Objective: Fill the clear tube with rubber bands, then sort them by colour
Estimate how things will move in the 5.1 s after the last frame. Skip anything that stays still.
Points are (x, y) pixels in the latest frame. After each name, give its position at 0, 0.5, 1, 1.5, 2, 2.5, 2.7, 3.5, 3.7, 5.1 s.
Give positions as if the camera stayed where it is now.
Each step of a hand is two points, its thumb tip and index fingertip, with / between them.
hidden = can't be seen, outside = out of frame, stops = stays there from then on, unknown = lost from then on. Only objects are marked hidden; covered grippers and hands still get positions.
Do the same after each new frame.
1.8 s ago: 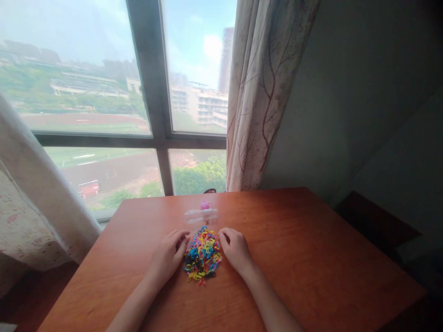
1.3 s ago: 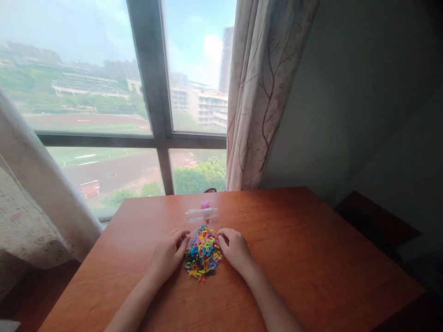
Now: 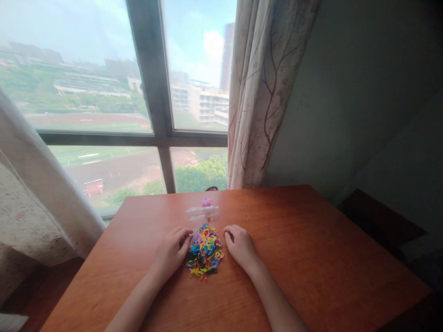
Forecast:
blue rubber band: hidden hidden hidden hidden hidden hidden hidden hidden (222, 264) (235, 230)
left hand: (191, 237)/(194, 236) (189, 236)/(191, 238) (189, 237)/(192, 239) (189, 238)/(192, 239) (190, 238)/(193, 240) (194, 238)/(198, 235) (206, 249)/(210, 244) (200, 247)/(203, 245) (200, 253)/(203, 254) (196, 254)/(199, 255)
right hand: (228, 234)/(222, 235) (229, 234)/(223, 236) (229, 234)/(223, 236) (228, 234)/(222, 236) (215, 249)/(209, 246) (212, 248)/(211, 245) (213, 245)/(211, 244) (225, 253)/(223, 255) (227, 268)/(225, 267) (238, 234)/(237, 238)

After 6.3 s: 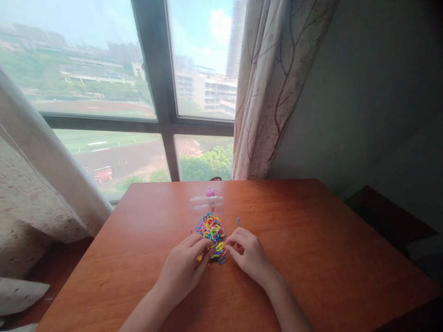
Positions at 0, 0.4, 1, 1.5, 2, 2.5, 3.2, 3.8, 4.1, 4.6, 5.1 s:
yellow rubber band: (221, 246) (218, 249) (222, 247) (241, 238) stops
yellow rubber band: hidden hidden hidden hidden hidden (216, 245) (241, 241) stops
pink rubber band: hidden hidden hidden hidden hidden hidden hidden (227, 247) (227, 248) (254, 237) (249, 241)
left hand: (209, 251)/(214, 250) (212, 254)/(215, 253) (207, 253)/(212, 253) (206, 251)/(212, 249) (206, 251)/(210, 248) (217, 248)/(220, 252) (236, 234)/(242, 237) (199, 238)/(200, 240) stops
right hand: (228, 246)/(226, 249) (222, 251)/(221, 253) (226, 245)/(226, 248) (246, 238)/(245, 242) (246, 240)/(244, 242) (248, 238)/(245, 241) (255, 229)/(251, 234) (230, 250)/(225, 250) (230, 251)/(227, 254) (261, 234)/(260, 240) (252, 240)/(253, 245)

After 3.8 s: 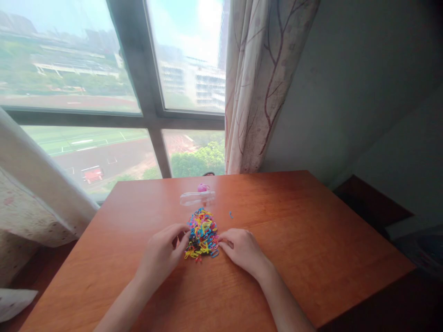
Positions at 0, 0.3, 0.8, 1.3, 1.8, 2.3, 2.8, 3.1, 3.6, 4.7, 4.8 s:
pink rubber band: (218, 242) (218, 243) (246, 230) (241, 234) (249, 230) hidden hidden hidden (251, 230) stops
blue rubber band: (215, 255) (215, 255) (215, 255) (215, 255) (215, 255) (215, 255) (215, 255) (215, 255) (213, 255) (228, 217) (227, 217)
left hand: (190, 234)/(191, 236) (188, 234)/(190, 237) (188, 236)/(190, 238) (188, 236)/(190, 236) (188, 236)/(191, 237) (187, 237)/(191, 236) (187, 237)/(191, 237) (189, 238)/(192, 239) (193, 243)/(196, 243) (188, 247)/(190, 252) (188, 251)/(189, 256)
right hand: (222, 244)/(217, 244) (222, 245)/(219, 249) (252, 227)/(252, 232) (244, 233)/(245, 238) (252, 229)/(254, 235) (236, 221)/(235, 221) (231, 218)/(228, 219) (228, 228)/(225, 231) (221, 257)/(218, 261) (233, 217)/(229, 218) (232, 221)/(228, 222)

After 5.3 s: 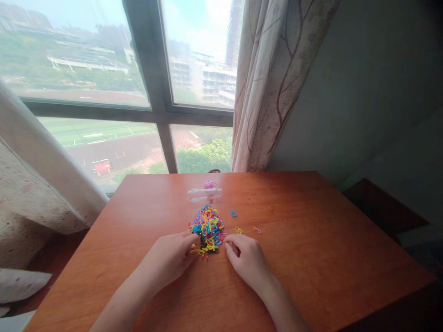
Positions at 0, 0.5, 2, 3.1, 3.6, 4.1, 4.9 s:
yellow rubber band: hidden hidden (207, 249) (241, 232) (241, 237) stops
red-orange rubber band: (205, 257) (205, 257) hidden hidden hidden (209, 256) (249, 211)
left hand: (192, 252)/(193, 255) (189, 246)/(192, 252) (199, 254)/(205, 260) (236, 232)/(239, 233) (206, 230)/(207, 232) (196, 238)/(198, 241) (198, 240)/(200, 245)
right hand: (229, 245)/(224, 247) (228, 247)/(222, 250) (222, 252)/(216, 251) (226, 260)/(223, 264) (218, 263)/(218, 265) (213, 260)/(211, 263) (251, 211)/(250, 214)

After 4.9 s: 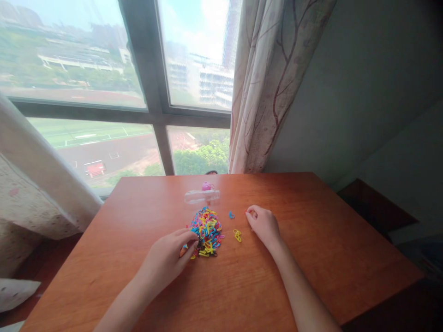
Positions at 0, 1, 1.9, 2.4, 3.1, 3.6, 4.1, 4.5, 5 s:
black rubber band: hidden hidden (214, 254) (225, 241) (266, 228) stops
yellow rubber band: hidden hidden hidden hidden hidden hidden (207, 242) (214, 236) (221, 242)
left hand: (196, 243)/(198, 248) (195, 245)/(199, 248) (198, 251)/(204, 254) (197, 250)/(203, 251) (195, 244)/(199, 246) (197, 252)/(206, 250) (201, 248)/(206, 251) (212, 241)/(214, 244) (218, 242)/(220, 246)
right hand: (249, 213)/(247, 216) (254, 230)/(255, 236) (220, 257)/(218, 259) (232, 244)/(230, 246) (272, 230)/(270, 234) (250, 232)/(246, 236) (227, 252)/(223, 258) (227, 253)/(222, 256) (228, 248)/(223, 250)

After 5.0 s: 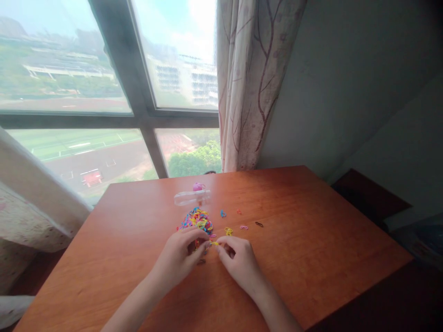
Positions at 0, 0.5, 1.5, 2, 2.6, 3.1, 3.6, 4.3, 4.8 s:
yellow rubber band: (211, 242) (228, 233) (227, 234) hidden hidden hidden hidden hidden hidden
yellow rubber band: (216, 243) (212, 253) (229, 234) stops
blue rubber band: hidden hidden hidden hidden (193, 249) (220, 216) stops
black rubber band: (201, 262) (201, 262) (201, 262) (201, 262) (202, 261) (199, 264) (200, 264) (216, 246) (259, 223)
left hand: (207, 242)/(210, 246) (222, 229)/(224, 235) (182, 249)/(187, 249) (185, 258)/(190, 262) (187, 255)/(192, 259) (213, 219)/(216, 221) (220, 232)/(225, 234) (194, 247)/(199, 250) (194, 253)/(200, 256)
right hand: (218, 247)/(214, 250) (217, 257)/(212, 259) (233, 236)/(231, 237) (228, 239)/(225, 240) (209, 264)/(208, 266) (208, 265)/(203, 267) (208, 264)/(204, 266) (225, 247)/(222, 252) (266, 226)/(264, 230)

